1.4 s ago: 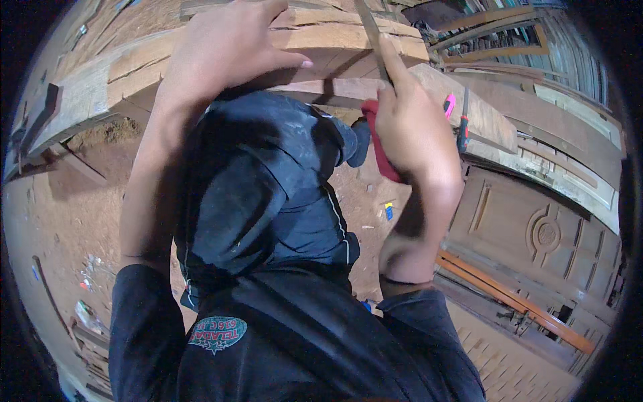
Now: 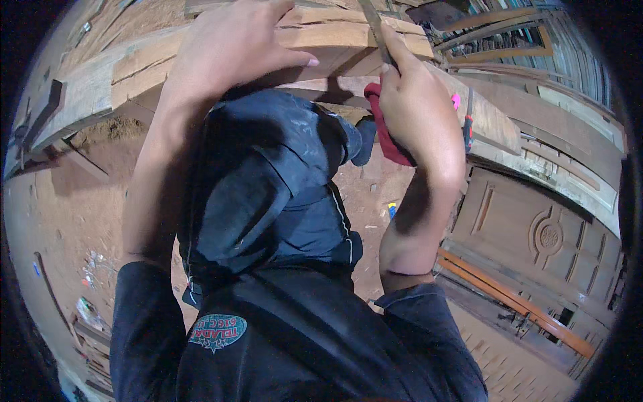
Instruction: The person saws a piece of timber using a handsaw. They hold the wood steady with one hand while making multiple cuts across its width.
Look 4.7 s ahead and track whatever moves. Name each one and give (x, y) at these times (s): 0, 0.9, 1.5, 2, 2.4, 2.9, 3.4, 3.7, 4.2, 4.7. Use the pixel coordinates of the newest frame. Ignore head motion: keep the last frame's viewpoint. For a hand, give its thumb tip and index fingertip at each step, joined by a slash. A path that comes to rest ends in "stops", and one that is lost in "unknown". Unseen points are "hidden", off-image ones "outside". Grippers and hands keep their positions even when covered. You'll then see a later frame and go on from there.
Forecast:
handsaw with red cloth-wrapped handle: (380, 42) (384, 49) (375, 35) (373, 36) (374, 28) (376, 35) (371, 33) (384, 52) (382, 37) (377, 29)
right hand: (390, 74)/(389, 32) (397, 87)/(391, 45) (385, 62)/(380, 24) (383, 70)/(377, 28) (391, 58)/(383, 23) (390, 61)/(383, 21) (384, 66)/(379, 24) (396, 85)/(389, 43) (396, 79)/(392, 37) (387, 60)/(385, 22)

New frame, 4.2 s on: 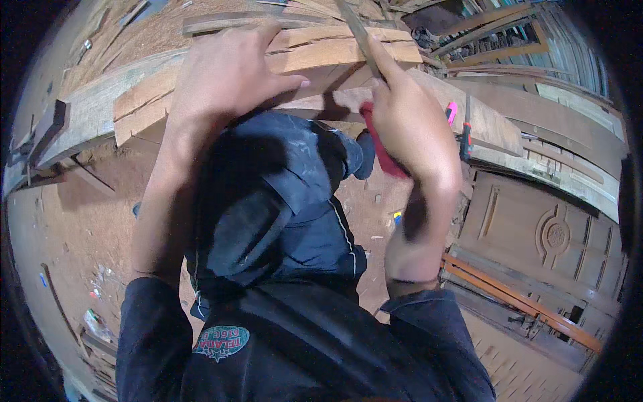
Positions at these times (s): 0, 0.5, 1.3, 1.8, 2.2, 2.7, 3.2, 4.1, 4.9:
handsaw with red cloth-wrapped handle: (368, 52) (363, 44) (380, 92) (373, 74) (388, 91) (372, 70) (358, 49) (358, 49) (363, 73)
left hand: (297, 80)/(267, 36) (298, 76)/(268, 34) (294, 78)/(266, 35) (298, 78)/(266, 29) (307, 80)/(274, 31) (295, 82)/(263, 38) (289, 80)/(266, 33) (296, 79)/(267, 27) (284, 84)/(250, 39)
right hand: (384, 94)/(379, 52) (375, 75)/(371, 36) (386, 124)/(380, 76) (387, 105)/(380, 64) (397, 128)/(394, 86) (385, 102)/(378, 61) (377, 89)/(370, 46) (380, 92)/(372, 47) (385, 151)/(382, 99)

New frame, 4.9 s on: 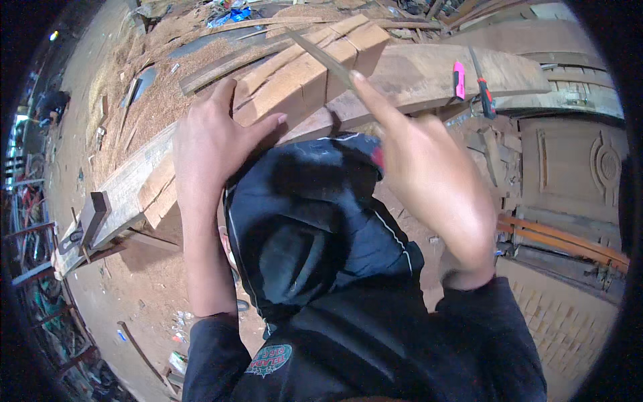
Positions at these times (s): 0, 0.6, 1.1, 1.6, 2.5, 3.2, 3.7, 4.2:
handsaw with red cloth-wrapped handle: (344, 76) (302, 34) (300, 37) (306, 42) (306, 45) (344, 68) (309, 47) (446, 157)
left hand: (279, 117)/(231, 88) (282, 112)/(231, 81) (278, 112)/(230, 84) (278, 116)/(230, 82) (277, 110)/(225, 76) (286, 115)/(240, 80) (279, 116)/(236, 82) (278, 114)/(239, 89)
right hand: (397, 148)/(376, 94) (351, 79)/(319, 33) (340, 68)/(326, 36) (353, 90)/(322, 40) (349, 88)/(321, 47) (380, 107)/(349, 59) (333, 69)/(303, 26) (455, 200)/(454, 147)

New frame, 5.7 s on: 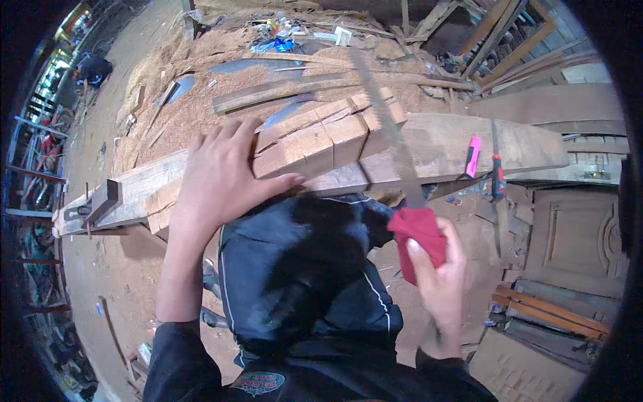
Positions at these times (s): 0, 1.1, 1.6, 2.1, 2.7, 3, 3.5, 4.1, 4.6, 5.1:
handsaw with red cloth-wrapped handle: (407, 176) (345, 141) (365, 166) (379, 158) (381, 195) (372, 189) (375, 180) (367, 167) (359, 149) (380, 187)
cracked timber block with saw cuts: (273, 153) (259, 162) (261, 165) (263, 163) (268, 181) (270, 173) (265, 164) stops
left hand: (290, 179)/(254, 128) (306, 161)/(276, 121) (309, 159)/(278, 123) (313, 156)/(281, 124) (305, 176)/(293, 148) (309, 176)/(288, 134) (307, 165)/(285, 121) (311, 166)/(288, 133) (308, 167)/(286, 126) (311, 166)/(287, 123)
right hand: (410, 241)/(420, 219) (356, 191)/(371, 180) (364, 216)/(380, 202) (377, 218)/(384, 215) (357, 240)/(355, 245) (356, 226)/(356, 244) (387, 189)/(376, 234) (380, 171)/(374, 221) (375, 157)/(369, 214) (389, 185)/(380, 220)

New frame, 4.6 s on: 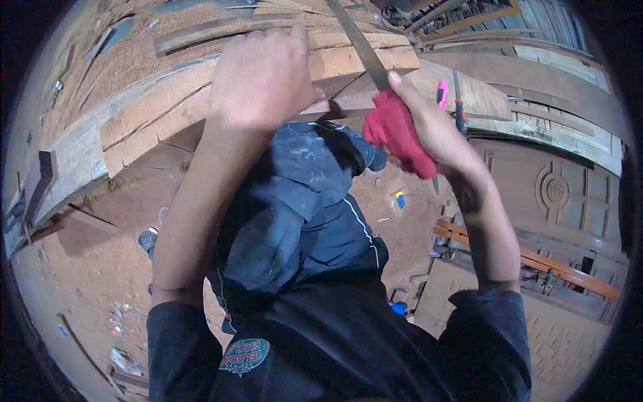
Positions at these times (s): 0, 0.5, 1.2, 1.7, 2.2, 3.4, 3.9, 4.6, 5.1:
handsaw with red cloth-wrapped handle: (377, 72) (392, 109) (378, 85) (387, 97) (362, 60) (358, 54) (386, 92) (377, 78) (376, 70)
cracked timber block with saw cuts: (257, 84) (252, 87) (251, 82) (257, 82) (251, 77) (249, 76) (250, 83) (245, 85) (244, 80)
left hand: (311, 87)/(289, 43) (313, 86)/(289, 40) (306, 84)/(283, 40) (308, 83)/(286, 36) (304, 85)/(283, 35) (303, 83)/(277, 43) (304, 80)/(279, 37) (300, 81)/(277, 44) (300, 77)/(273, 41)
right hand: (396, 81)/(380, 135) (408, 107)/(387, 142) (399, 90)/(382, 138) (396, 94)/(378, 130) (380, 68)/(369, 113) (375, 58)/(367, 109) (393, 81)/(382, 123) (386, 71)/(374, 96) (395, 65)/(380, 106)

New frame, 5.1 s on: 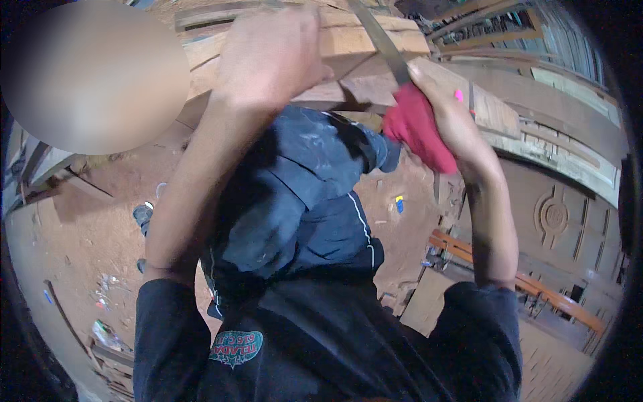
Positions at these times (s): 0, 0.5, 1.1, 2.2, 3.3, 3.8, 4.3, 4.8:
handsaw with red cloth-wrapped handle: (397, 66) (390, 75) (383, 58) (408, 111) (377, 50) (381, 78) (394, 104) (405, 118)
left hand: (320, 63)/(297, 24) (321, 75)/(303, 29) (321, 67)/(297, 25) (327, 68)/(293, 30) (318, 65)/(290, 21) (320, 74)/(288, 28) (319, 71)/(294, 21) (307, 66)/(280, 19)
right hand: (417, 63)/(396, 103) (408, 74)/(385, 109) (394, 66)/(378, 111) (427, 106)/(403, 141) (387, 61)/(374, 106) (397, 91)/(380, 134) (415, 105)/(392, 137) (421, 110)/(393, 143)

